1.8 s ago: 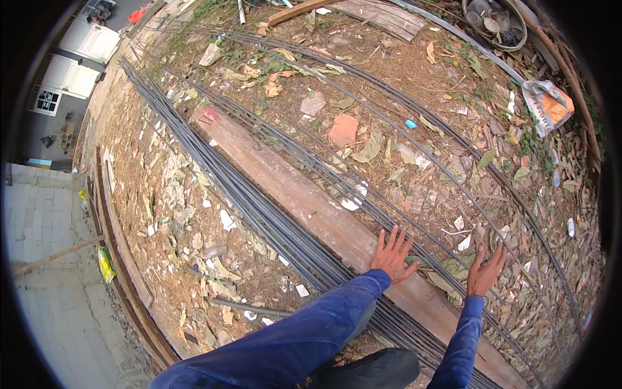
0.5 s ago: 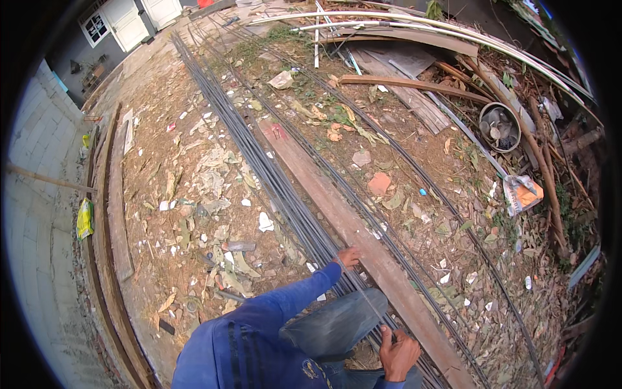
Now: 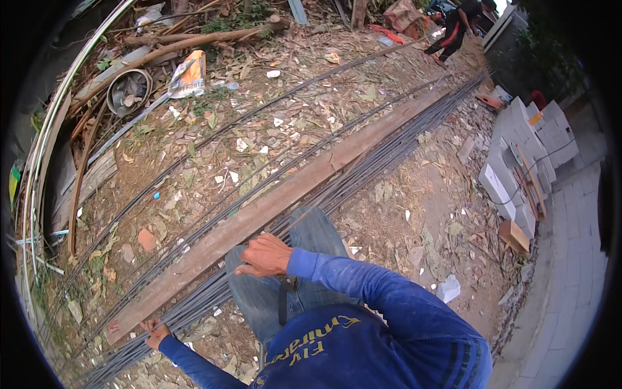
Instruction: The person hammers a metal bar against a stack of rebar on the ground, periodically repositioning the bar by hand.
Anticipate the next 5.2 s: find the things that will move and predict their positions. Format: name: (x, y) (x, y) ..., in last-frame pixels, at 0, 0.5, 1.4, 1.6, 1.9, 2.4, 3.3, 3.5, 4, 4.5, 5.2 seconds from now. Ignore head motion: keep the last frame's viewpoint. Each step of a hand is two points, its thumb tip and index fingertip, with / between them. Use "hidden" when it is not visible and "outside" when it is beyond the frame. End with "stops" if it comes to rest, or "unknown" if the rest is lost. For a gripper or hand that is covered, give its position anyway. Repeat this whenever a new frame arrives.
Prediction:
long thin steel rebar rod: (296, 220) (306, 211) (347, 182) (345, 193) (344, 201) (338, 194) (319, 192) (290, 209) (291, 207) (295, 210) (277, 219)
hammer with wooden handle: hidden hidden (369, 272) (369, 272) (369, 272) (369, 272) (369, 272) (369, 272) (369, 272) (377, 259) (341, 112)
left hand: (148, 337)/(144, 319) (152, 287)/(154, 287) (138, 297)/(135, 296) (131, 299)/(132, 292) (138, 308)/(141, 302) (158, 313)/(153, 312) (211, 259)/(201, 248) (214, 257)/(205, 246) (208, 251)/(196, 241) (209, 240)/(198, 232) (214, 237)/(203, 228)
right hand: (247, 272)/(264, 261) (245, 248)/(259, 237) (279, 221)/(294, 207) (283, 232)/(299, 221) (286, 244)/(298, 234) (279, 229)/(292, 224) (273, 219)/(275, 209) (302, 214)/(301, 203) (346, 226)/(350, 220) (380, 276)/(389, 270) (333, 96)/(321, 106)

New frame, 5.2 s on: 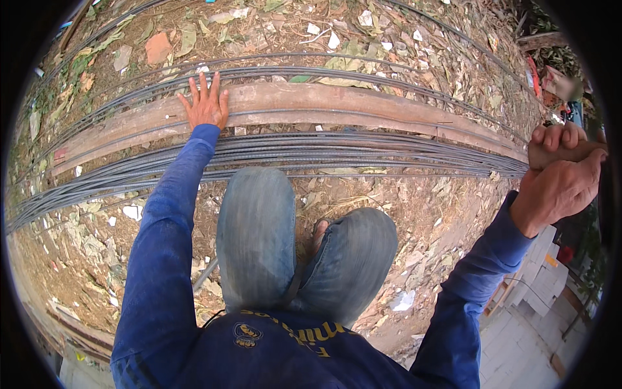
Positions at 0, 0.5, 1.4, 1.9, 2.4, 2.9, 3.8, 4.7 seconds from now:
long thin steel rebar rod: (326, 112) (312, 114) (348, 114) (361, 114) (368, 123) (358, 118) (355, 116) (317, 112)
hammer with wooden handle: (573, 152) (479, 44) (441, 165) (560, 190) (429, 155) (532, 243) (421, 144) (514, 167)
left hand: (225, 91)/(217, 73) (219, 94)/(209, 76) (222, 90)/(215, 75) (218, 89)/(212, 86) (223, 91)/(218, 85) (209, 92)/(202, 90) (209, 89)/(201, 89) (210, 82)/(203, 87)
right hand: (596, 153)/(569, 121) (473, 107)/(455, 101) (385, 169)/(393, 166) (533, 216)/(524, 204) (420, 170)/(418, 174) (484, 189)/(483, 180) (414, 163)/(407, 173) (461, 162)/(444, 146)

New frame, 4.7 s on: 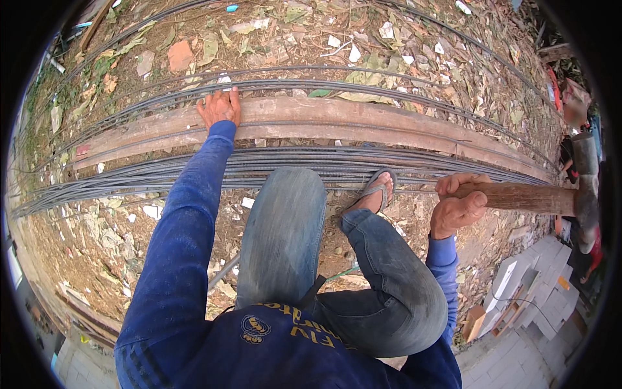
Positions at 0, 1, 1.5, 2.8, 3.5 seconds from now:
long thin steel rebar rod: (340, 126) (369, 126) (378, 127) (394, 132) (380, 129)
hammer with wooden handle: (530, 198) (450, 153) (431, 178) (475, 203) (401, 164)
left hand: (235, 91)/(228, 95) (230, 93)/(223, 97) (232, 88)/(226, 95) (325, 96)/(315, 98) (326, 90)/(316, 94)
right hand: (475, 191)/(461, 172) (418, 183)/(421, 183) (406, 193)/(404, 196) (451, 204)/(439, 194) (401, 188)/(398, 190)

